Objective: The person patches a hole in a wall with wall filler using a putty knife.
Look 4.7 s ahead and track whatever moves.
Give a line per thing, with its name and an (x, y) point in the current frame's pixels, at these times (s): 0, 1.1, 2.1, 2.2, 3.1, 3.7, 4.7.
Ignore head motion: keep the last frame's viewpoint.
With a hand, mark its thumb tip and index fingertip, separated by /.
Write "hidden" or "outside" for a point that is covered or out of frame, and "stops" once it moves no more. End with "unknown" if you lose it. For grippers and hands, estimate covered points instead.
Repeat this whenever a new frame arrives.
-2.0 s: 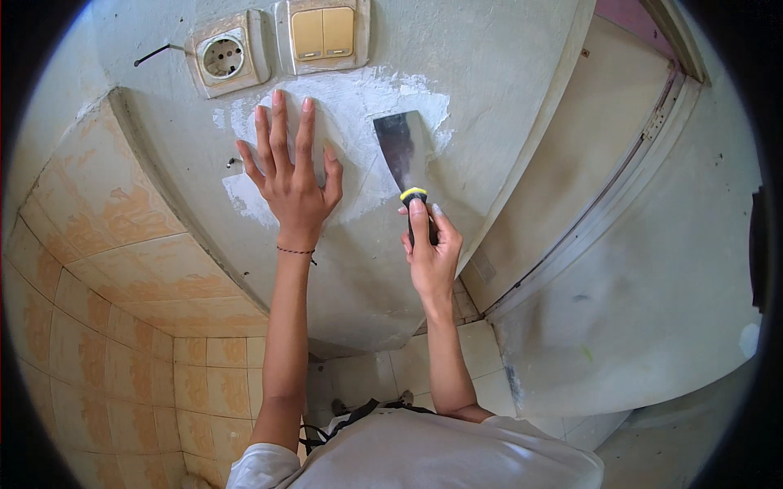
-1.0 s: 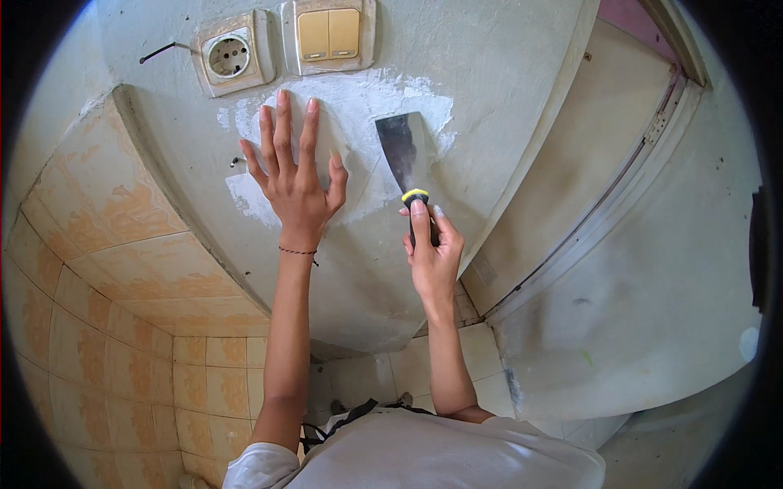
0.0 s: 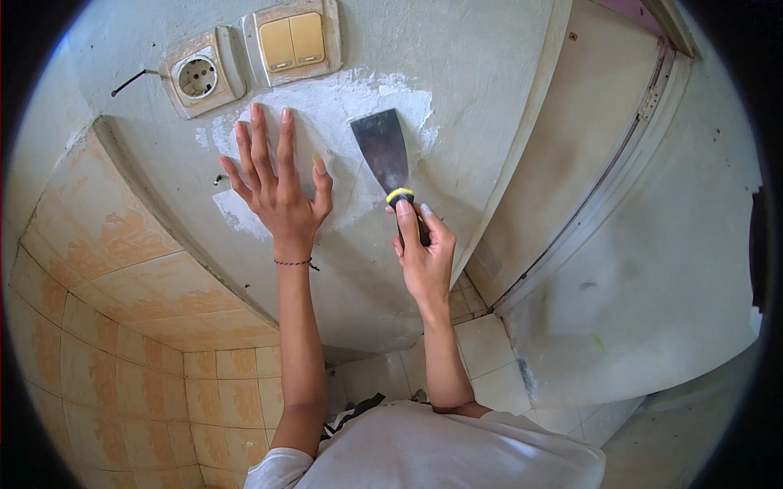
putty knife with black and yellow handle: (395, 182) (395, 179) (395, 181) (394, 182) (404, 191) (410, 196) (421, 195)

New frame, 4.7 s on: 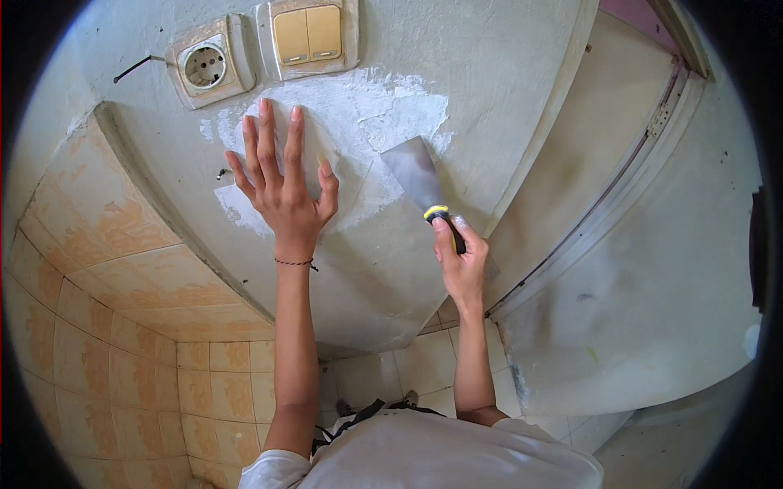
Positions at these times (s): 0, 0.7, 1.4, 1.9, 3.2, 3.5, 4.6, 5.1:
putty knife with black and yellow handle: (429, 199) (426, 194) (431, 199) (422, 190) (427, 190) (430, 191) hidden (421, 181)

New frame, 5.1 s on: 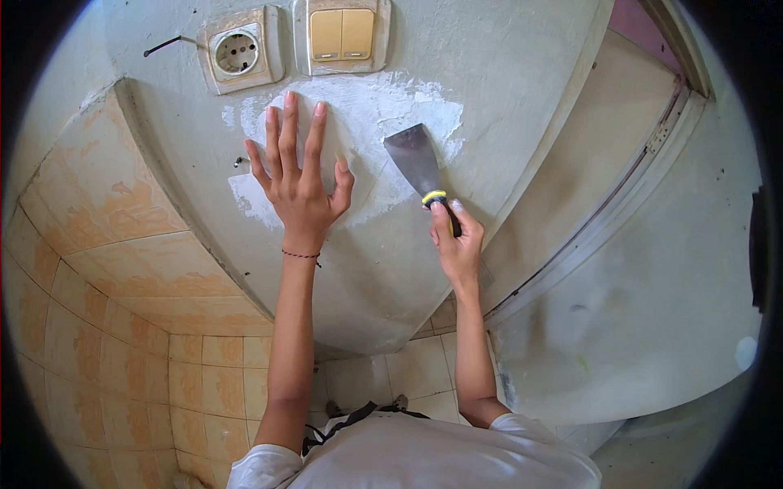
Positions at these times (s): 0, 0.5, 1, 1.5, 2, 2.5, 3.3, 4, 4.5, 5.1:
right hand: (434, 206)/(434, 223) (435, 205)/(434, 222) (437, 206)/(437, 221) (431, 206)/(428, 216) (432, 207)/(428, 218) (434, 209)/(430, 220) (428, 202)/(425, 210) (429, 204)/(428, 209) (435, 211)/(433, 212) (435, 205)/(436, 205)

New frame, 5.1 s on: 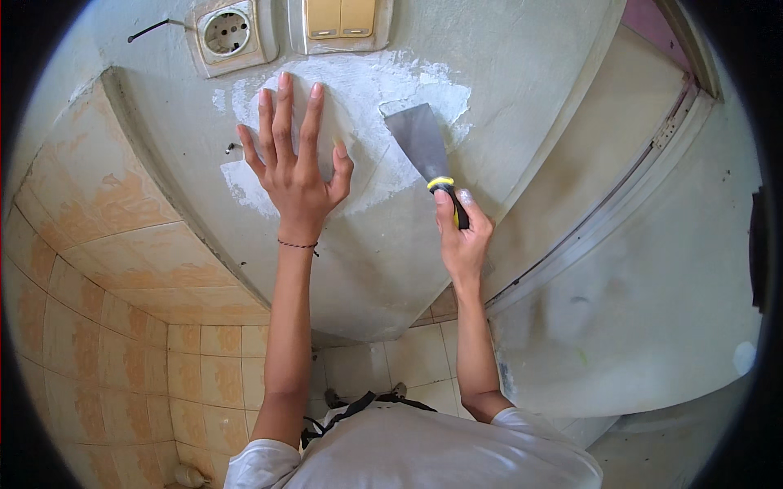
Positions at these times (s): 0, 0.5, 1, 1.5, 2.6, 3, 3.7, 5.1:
putty knife with black and yellow handle: (434, 171) (426, 164) (433, 174) (422, 167) (419, 164) (420, 173) (414, 178) (404, 171)
right hand: (436, 192)/(437, 191) (430, 190)/(431, 192) (433, 197)/(432, 198) (426, 192)/(424, 203) (424, 190)/(420, 203) (423, 195)/(416, 209) (419, 198)/(408, 211) (410, 197)/(397, 206)

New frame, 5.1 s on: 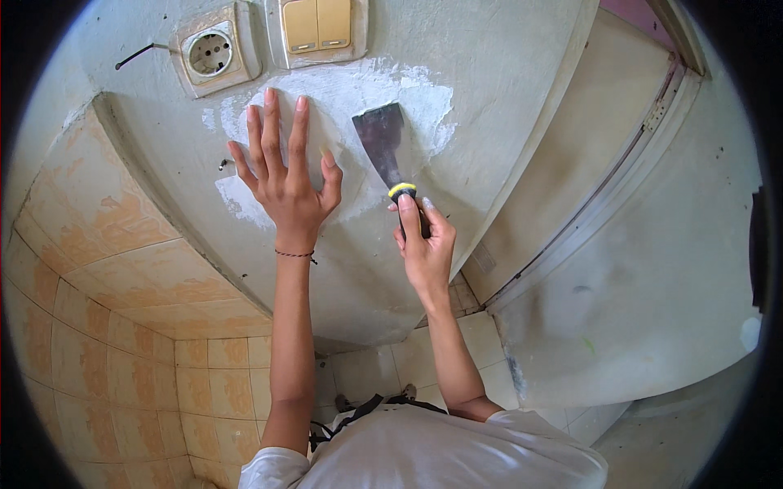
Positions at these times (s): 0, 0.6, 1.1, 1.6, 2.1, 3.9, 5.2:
right hand: (403, 201)/(392, 211) (416, 199)/(403, 211) (415, 201)/(403, 212) (413, 199)/(402, 211) (408, 199)/(394, 215) (414, 198)/(405, 220) (415, 200)/(405, 213)

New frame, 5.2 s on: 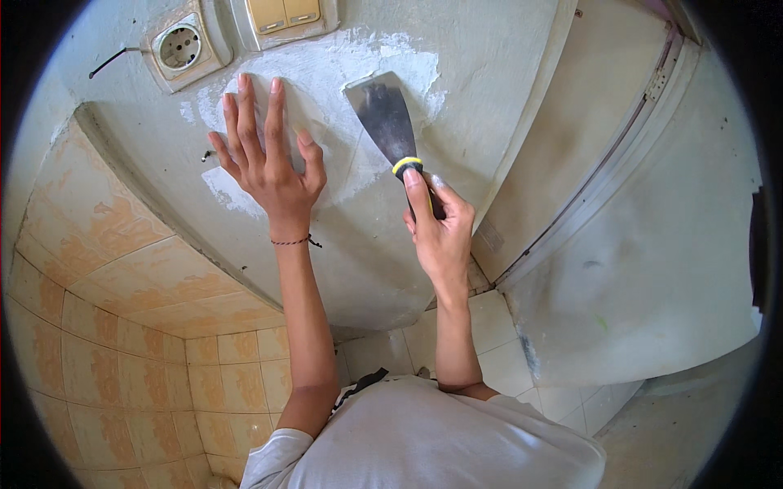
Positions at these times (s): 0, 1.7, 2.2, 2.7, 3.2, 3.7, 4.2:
putty knife with black and yellow handle: (399, 150) (405, 157) (398, 156) (403, 174) (393, 168) (423, 172) (413, 159)
right hand: (409, 174)/(401, 189) (414, 180)/(406, 194) (406, 180)/(398, 195) (410, 192)/(403, 211) (404, 191)/(397, 210) (427, 191)/(420, 206) (424, 184)/(422, 195)

